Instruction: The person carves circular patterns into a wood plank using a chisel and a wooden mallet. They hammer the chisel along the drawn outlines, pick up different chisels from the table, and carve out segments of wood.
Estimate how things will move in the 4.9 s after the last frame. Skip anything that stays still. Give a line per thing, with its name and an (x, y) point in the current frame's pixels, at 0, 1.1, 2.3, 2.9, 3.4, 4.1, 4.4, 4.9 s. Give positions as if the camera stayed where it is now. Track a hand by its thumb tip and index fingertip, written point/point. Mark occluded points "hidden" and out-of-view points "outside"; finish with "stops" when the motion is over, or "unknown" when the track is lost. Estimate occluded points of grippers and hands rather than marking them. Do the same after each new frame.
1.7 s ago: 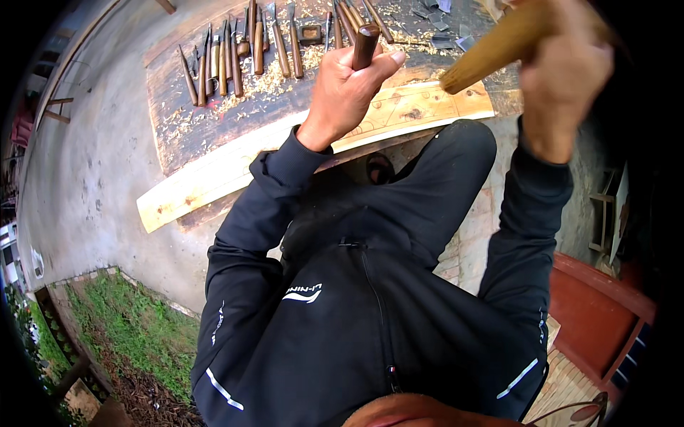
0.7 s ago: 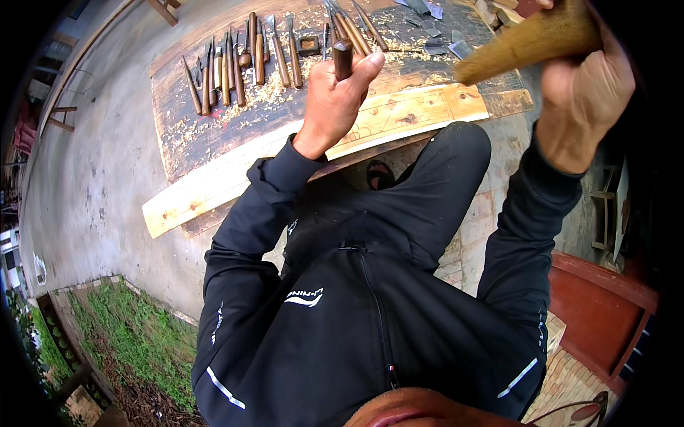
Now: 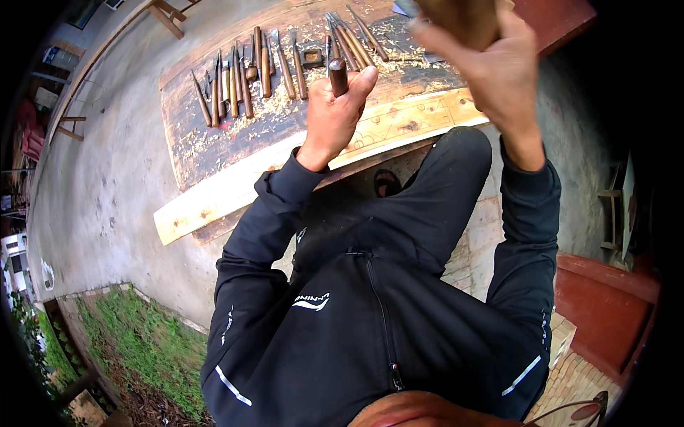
wooden mallet: (462, 16) (408, 61) (452, 39) (562, 69) (586, 135) (483, 155) (512, 126) (488, 161)
chisel with dark wooden handle: (340, 85) (348, 103) (350, 90) (355, 104) (389, 138) (397, 141) (289, 94) (246, 43)
left hand: (371, 72)/(358, 110) (390, 98)/(359, 124) (379, 79)/(360, 114) (382, 90)/(365, 125) (416, 123)/(387, 146) (420, 138)/(413, 137) (307, 64)/(318, 91) (218, 13)/(237, 40)
right hand: (431, 21)/outside (428, 57)/(398, 18) (434, 39)/outside unknown

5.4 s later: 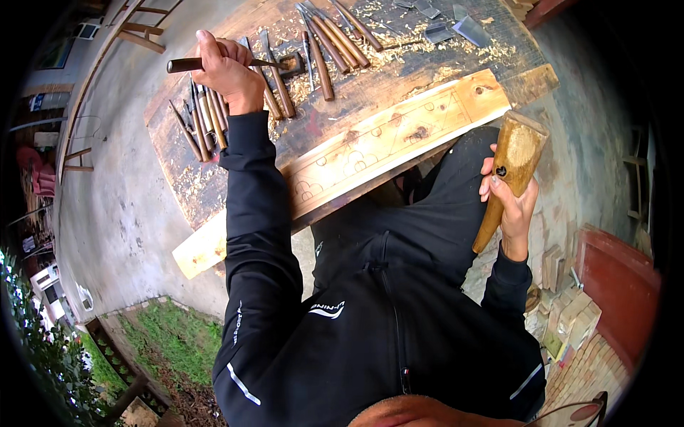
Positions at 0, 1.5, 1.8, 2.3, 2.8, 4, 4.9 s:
wooden mallet: (509, 175) (508, 174) (508, 174) (508, 173) (508, 172) (336, 152) (226, 201)
chisel with dark wooden handle: (224, 63) (301, 142) (318, 128) (316, 132) (306, 136) (332, 168) (301, 165)
left hand: (199, 34)/(218, 56) (300, 92)/(297, 139) (334, 83)/(323, 128) (331, 86)/(327, 129) (310, 85)/(312, 128) (349, 131)/(345, 140) (298, 120)/(304, 148)
right hand: (494, 175)/(495, 149) (494, 173)/(490, 162) (493, 174)/(491, 161) (493, 174)/(491, 161) (493, 175)/(492, 148) (348, 108)/(260, 98) (263, 152)/(213, 118)

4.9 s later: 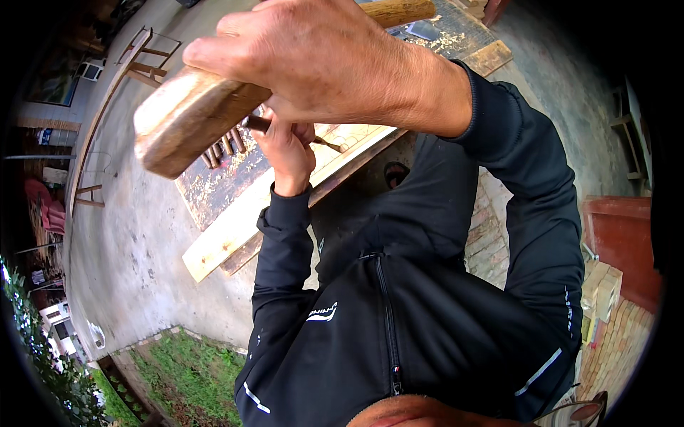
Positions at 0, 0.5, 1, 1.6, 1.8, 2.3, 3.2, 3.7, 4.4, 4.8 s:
wooden mallet: (235, 91) (268, 99) (222, 139) (206, 93) (305, 20) (403, 90) (400, 93) (400, 94) (398, 94) (383, 32)
chisel with dark wooden handle: (289, 132) (276, 144) (266, 154) (287, 144) (208, 204) (253, 147) (269, 132) (294, 113) (287, 126) (285, 123)
left hand: (284, 99)/(290, 118) (290, 125)/(288, 117) (299, 130)/(285, 122) (281, 115)/(285, 138) (180, 185)/(214, 196) (215, 126)/(236, 155) (252, 108)/(259, 140) (316, 94)/(300, 124) (301, 108)/(288, 138) (296, 100)/(291, 131)
right hand: (256, 66)/(236, 44) (258, 110)/(248, 95) (246, 107)/(235, 88) (231, 61)/(216, 51) (327, 12)/outside (391, 93)/(388, 92) (392, 99)/(387, 98) (390, 101)/(386, 99) (388, 103)/(380, 97) outside

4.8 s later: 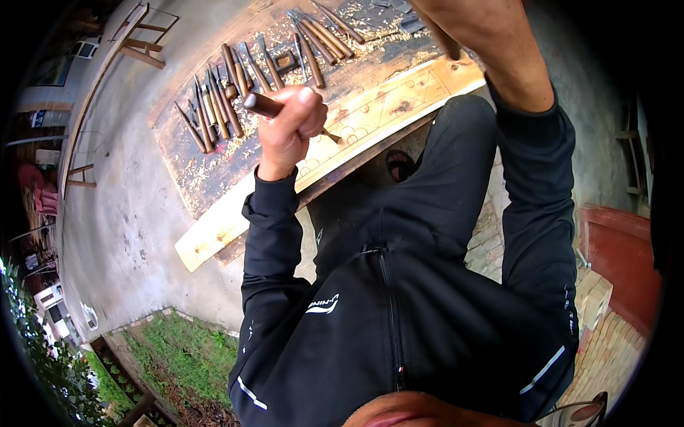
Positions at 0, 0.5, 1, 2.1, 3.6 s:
wooden mallet: (438, 32) (285, 58) (333, 45) (375, 41) (271, 63)
chisel with dark wooden handle: (291, 116) (304, 121) (306, 105) (292, 124) (299, 142)
left hand: (306, 91)/(296, 124) (331, 99)/(313, 128) (331, 69)/(328, 102) (304, 85)/(311, 123) (305, 107)/(317, 136)
right hand: outside (327, 35)/outside (344, 45)/outside outside (309, 37)/(288, 3)

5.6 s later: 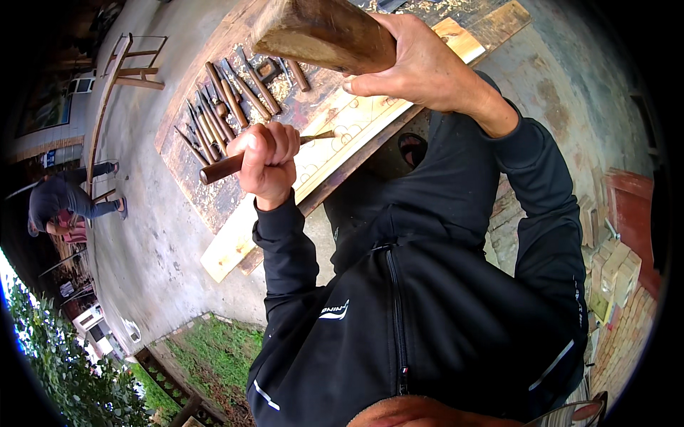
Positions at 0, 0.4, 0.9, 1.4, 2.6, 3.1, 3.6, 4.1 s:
wooden mallet: (347, 41) (345, 43) (169, 28) (91, 183) (464, 39) (472, 41) stops
chisel with dark wooden handle: (265, 155) (261, 140) (268, 149) (246, 162) (203, 81) (205, 80) (321, 182) (345, 189)
left hand: (251, 137)/(267, 161) (251, 122)/(262, 148) (254, 131)/(266, 156) (266, 133)/(270, 160) (171, 65)/(200, 81) (207, 44)/(219, 74) (354, 160)/(333, 157) (374, 164)/(362, 156)
right hand: (351, 86)/(341, 46) (348, 90)/(337, 51) (227, 45)/(215, 21) (188, 113)/(182, 113) (456, 37)/(439, 23) (464, 35)/(443, 24) (468, 36)/(445, 23) (470, 35)/(449, 22)

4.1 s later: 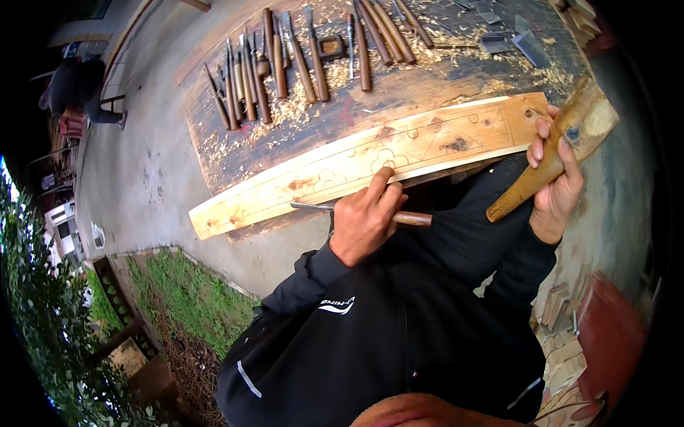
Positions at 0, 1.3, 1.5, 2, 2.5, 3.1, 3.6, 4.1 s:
chisel with dark wooden handle: (366, 213) (299, 191) (301, 182) (276, 173) (348, 113) (368, 104) (426, 77) (421, 73)
left hand: (403, 200)/(396, 189) (323, 190)/(334, 140) (322, 181)/(337, 136) (308, 146)/(309, 143) (292, 57)/(331, 111) (352, 53)/(357, 107) (461, 54)/(424, 90) (460, 39)/(434, 81)

